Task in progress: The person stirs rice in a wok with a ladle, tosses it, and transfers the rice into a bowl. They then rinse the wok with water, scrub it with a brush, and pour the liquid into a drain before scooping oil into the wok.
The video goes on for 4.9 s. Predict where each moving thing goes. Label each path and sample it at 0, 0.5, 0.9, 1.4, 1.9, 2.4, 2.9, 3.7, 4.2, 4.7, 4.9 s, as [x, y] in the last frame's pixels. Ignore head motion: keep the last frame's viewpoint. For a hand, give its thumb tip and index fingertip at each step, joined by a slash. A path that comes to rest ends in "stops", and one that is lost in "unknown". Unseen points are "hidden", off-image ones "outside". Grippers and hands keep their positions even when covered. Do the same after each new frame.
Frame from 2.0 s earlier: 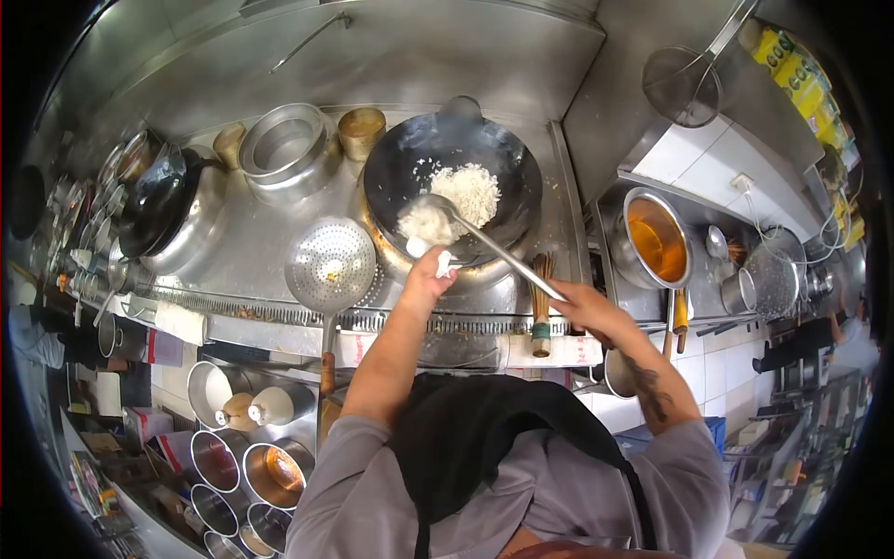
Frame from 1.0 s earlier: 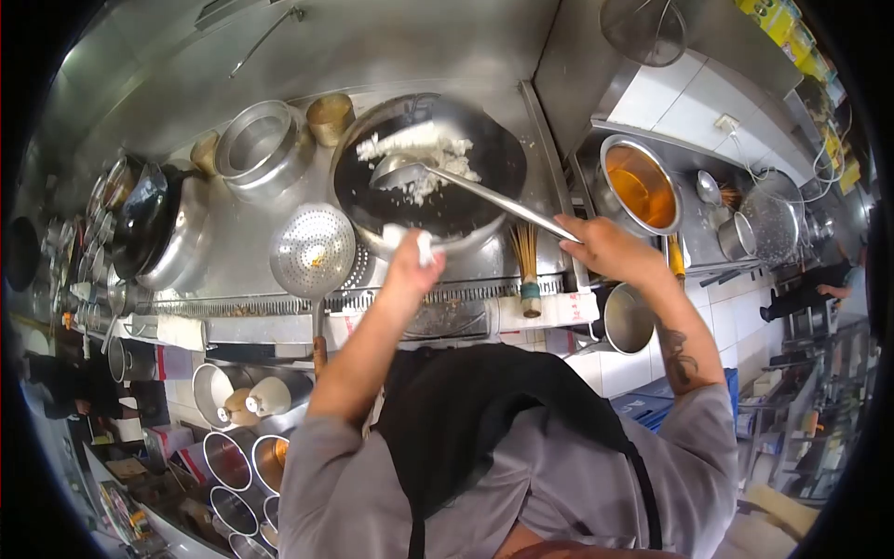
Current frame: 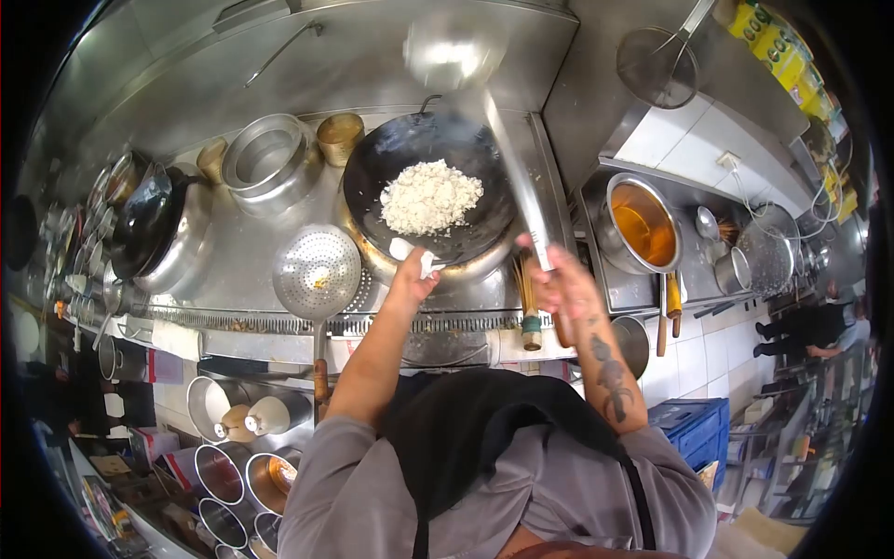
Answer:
black wok: [432, 189] [430, 189] [430, 190] [429, 189] [429, 190] [434, 214] [440, 204] [432, 189] stops
long steel ladle with wooden grip: [513, 168] [480, 249] [452, 233] [476, 204] [491, 249] [510, 269] [519, 236] [603, 103] [477, 224] [471, 237] [469, 225]
white folded cloth: [415, 257] [417, 258] [417, 256] [417, 257] [416, 257] [426, 296] [417, 276] [413, 256] stops
left hand: [424, 247]/[426, 248] [425, 247]/[427, 249] [427, 247]/[429, 249] [427, 246]/[430, 249] [427, 245]/[430, 249] [432, 274]/[440, 276] [444, 286]/[444, 283] [424, 248]/[427, 249] stops
right hand: [557, 249]/[526, 242] [511, 282]/[509, 287] [470, 257]/[466, 263] [494, 243]/[493, 243] [538, 289]/[535, 267] [583, 316]/[574, 289] [585, 288]/[580, 261] [624, 238]/[605, 204] [501, 258]/[490, 261] [501, 273]/[497, 279] [491, 267]/[491, 273]

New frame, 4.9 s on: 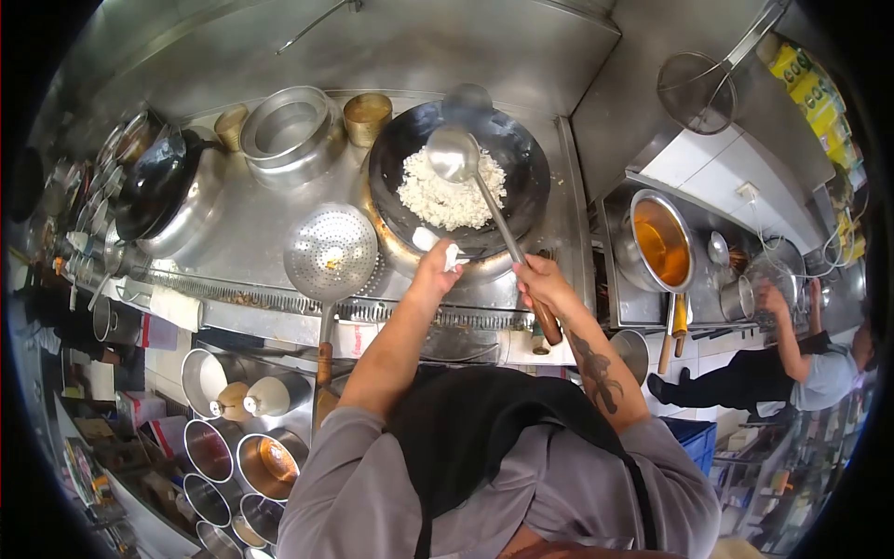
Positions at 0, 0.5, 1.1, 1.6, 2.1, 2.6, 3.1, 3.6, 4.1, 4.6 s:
black wok: [460, 180] [459, 182] [469, 203] [466, 205] [469, 191] [460, 180] [460, 181] [461, 183] [467, 205] [471, 198]
long steel ladle with wooden grip: [500, 224] [509, 258] [549, 269] [554, 278] [602, 184] [505, 228] [525, 199] [527, 247] [543, 260] [557, 262]
white folded cloth: [440, 247] [439, 248] [449, 277] [444, 284] [437, 268] [440, 247] [442, 248] [441, 250] [451, 284] [443, 272]
white rice: [451, 189] [457, 185] [463, 212] [458, 206] [467, 170] [457, 191] [455, 185] [461, 202] [474, 206] [465, 204]
left hand: [450, 239]/[451, 241] [447, 238]/[451, 241] [459, 271]/[468, 274] [455, 268]/[464, 271] [447, 265]/[452, 269] [449, 239]/[452, 242] [451, 238]/[453, 242] [455, 241]/[457, 246] [461, 264]/[471, 271] [454, 260]/[462, 264]
right hand: [518, 269]/[517, 275] [535, 287]/[531, 293] [611, 319]/[603, 304] [622, 325]/[613, 299] [632, 278]/[633, 255] [523, 260]/[513, 264] [529, 234]/[531, 236] [565, 293]/[563, 276] [597, 309]/[592, 282] [609, 307]/[605, 283]

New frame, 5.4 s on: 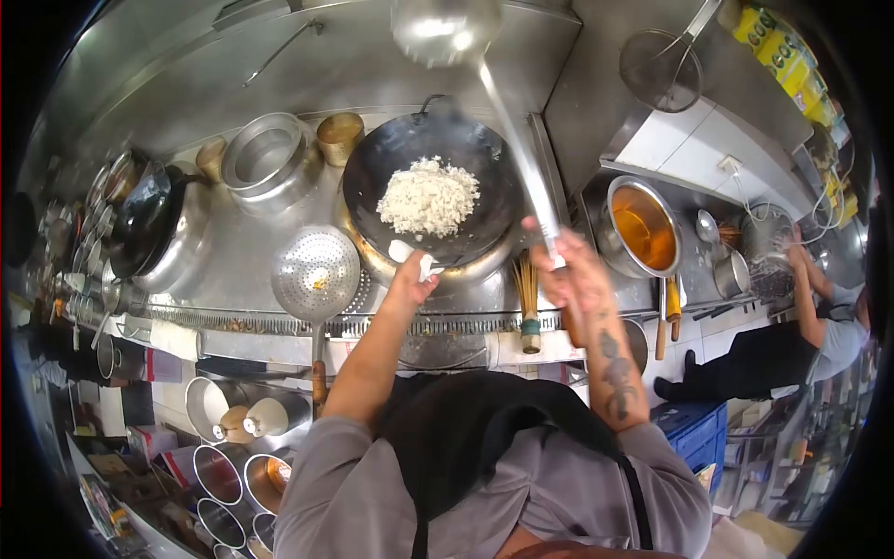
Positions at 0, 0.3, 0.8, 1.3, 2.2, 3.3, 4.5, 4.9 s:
black wok: [430, 190] [430, 190] [430, 191] [430, 202] [436, 197] [428, 190] [438, 230] [432, 193]
long steel ladle with wooden grip: [520, 157] [474, 236] [496, 192] [510, 249] [557, 173] [481, 247] [528, 225] [546, 154]
white folded cloth: [413, 259] [415, 258] [417, 258] [421, 267] [413, 264] [414, 258] [428, 335] [415, 259]
white rice: [429, 197] [425, 203] [426, 194] [438, 222] [435, 200] [420, 207] [435, 167] [428, 199]
left hand: [424, 250]/[427, 252] [423, 249]/[426, 251] [425, 248]/[428, 251] [431, 259]/[437, 261] [423, 259]/[426, 262] [425, 249]/[428, 251] [437, 318]/[442, 321] [425, 250]/[428, 252]
right hand: [557, 245]/[532, 228] [494, 274]/[489, 277] [500, 224]/[503, 225] [557, 291]/[554, 272] [589, 277]/[591, 237] [516, 288]/[507, 274] [585, 282]/[585, 252] [576, 255]/[548, 230]

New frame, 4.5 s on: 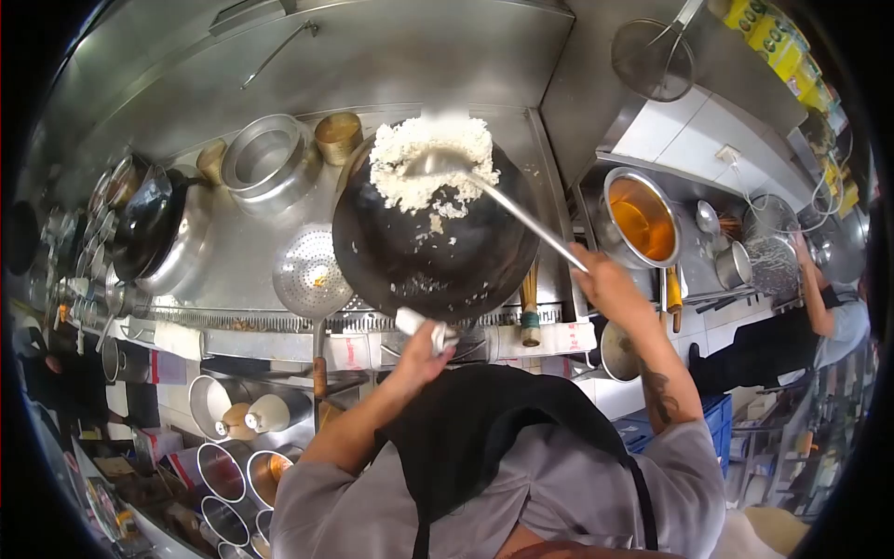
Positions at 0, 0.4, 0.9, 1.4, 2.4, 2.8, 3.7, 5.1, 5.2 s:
black wok: [434, 224] [428, 188] [425, 186] [426, 188] [438, 218] [431, 202] [428, 185] [431, 202] [435, 217]
long steel ladle with wooden grip: [521, 215] [534, 142] [505, 220] [463, 207] [514, 222] [518, 254] [530, 224] [507, 237] [502, 223]
white folded cloth: [426, 328] [413, 253] [413, 253] [414, 252] [427, 322] [417, 273] [413, 252] [418, 280] [421, 321]
white rice: [430, 162] [425, 194] [425, 194] [426, 195] [436, 162] [418, 213] [418, 191] [433, 200] [433, 174]
left hand: [435, 311]/[440, 314] [422, 244]/[425, 246] [422, 243]/[425, 245] [424, 243]/[426, 244] [435, 306]/[438, 308] [428, 259]/[435, 261] [421, 243]/[424, 245] [430, 274]/[435, 276] [429, 304]/[434, 308]
right hand: [580, 271]/[579, 241] [566, 241]/[539, 218] [530, 263]/[523, 264] [481, 241]/[481, 243] [568, 267]/[567, 246] [583, 286]/[573, 265] [559, 267]/[563, 248] [554, 273]/[549, 259] [548, 263]/[545, 246]

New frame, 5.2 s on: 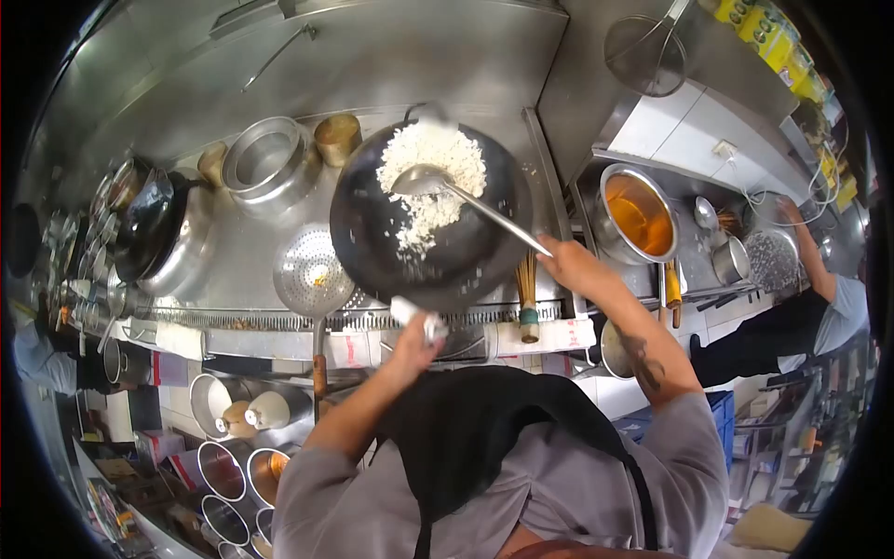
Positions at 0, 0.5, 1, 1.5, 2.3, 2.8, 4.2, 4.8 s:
black wok: [432, 214] [427, 196] [426, 183] [423, 182] [424, 184] [426, 198] [422, 185] [422, 184]
long steel ladle with wooden grip: [497, 218] [502, 237] [556, 99] [479, 224] [472, 234] [507, 251] [455, 225] [504, 193]
white folded cloth: [419, 317] [410, 270] [411, 250] [412, 250] [412, 250] [415, 268] [413, 250] [414, 250]
white rice: [430, 172] [421, 203] [423, 192] [420, 196] [423, 197] [436, 202] [418, 193] [421, 187]
left hand: [427, 300]/[432, 304] [420, 266]/[427, 267] [420, 241]/[424, 243] [420, 240]/[423, 242] [423, 238]/[424, 241] [432, 263]/[436, 263] [421, 239]/[423, 242] [422, 240]/[426, 242]
right hand: [544, 257]/[540, 241] [553, 271]/[546, 253] [588, 217]/[576, 186] [505, 259]/[501, 263] [509, 269]/[504, 246] [557, 291]/[548, 263] [482, 256]/[477, 257] [513, 227]/[515, 227]

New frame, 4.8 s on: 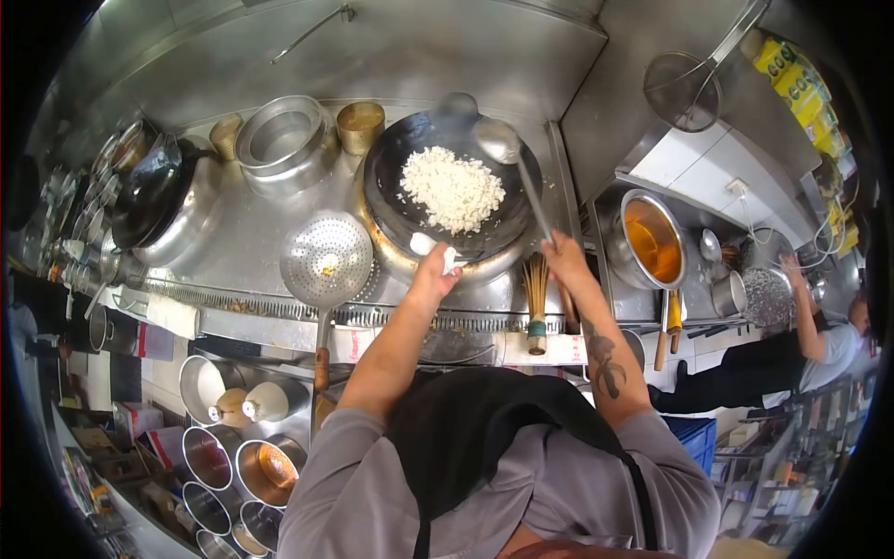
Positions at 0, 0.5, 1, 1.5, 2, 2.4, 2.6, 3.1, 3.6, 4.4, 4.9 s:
black wok: [453, 186] [453, 188] [467, 205] [466, 209] [455, 189] [453, 188] [456, 200] [463, 205] [454, 185] stops
long steel ladle with wooden grip: [535, 205] [502, 248] [540, 265] [546, 229] [545, 212] [503, 222] [513, 234] [534, 233] [547, 183] [535, 229] [532, 203]
white folded cloth: [436, 252] [435, 251] [446, 277] [442, 300] [435, 252] [433, 252] [444, 277] [441, 297] [430, 250] stops
white rice: [451, 189] [456, 202] [476, 205] [467, 175] [450, 197] [440, 204] [449, 215] [463, 183] [444, 197] stops
left hand: [446, 242]/[449, 244] [446, 240]/[448, 243] [458, 270]/[467, 275] [450, 294]/[455, 297] [449, 242]/[448, 244] [448, 241]/[447, 244] [458, 259]/[462, 261] [450, 293]/[456, 294] [441, 242]/[444, 244] stops
right hand: [541, 241]/[541, 240] [537, 282]/[532, 263] [594, 310]/[591, 287] [590, 289]/[591, 265] [554, 251]/[556, 244] [540, 272]/[538, 258] [559, 280]/[559, 260] [583, 283]/[582, 266] [579, 260]/[563, 246] [549, 266]/[547, 266] [537, 237]/[539, 242]

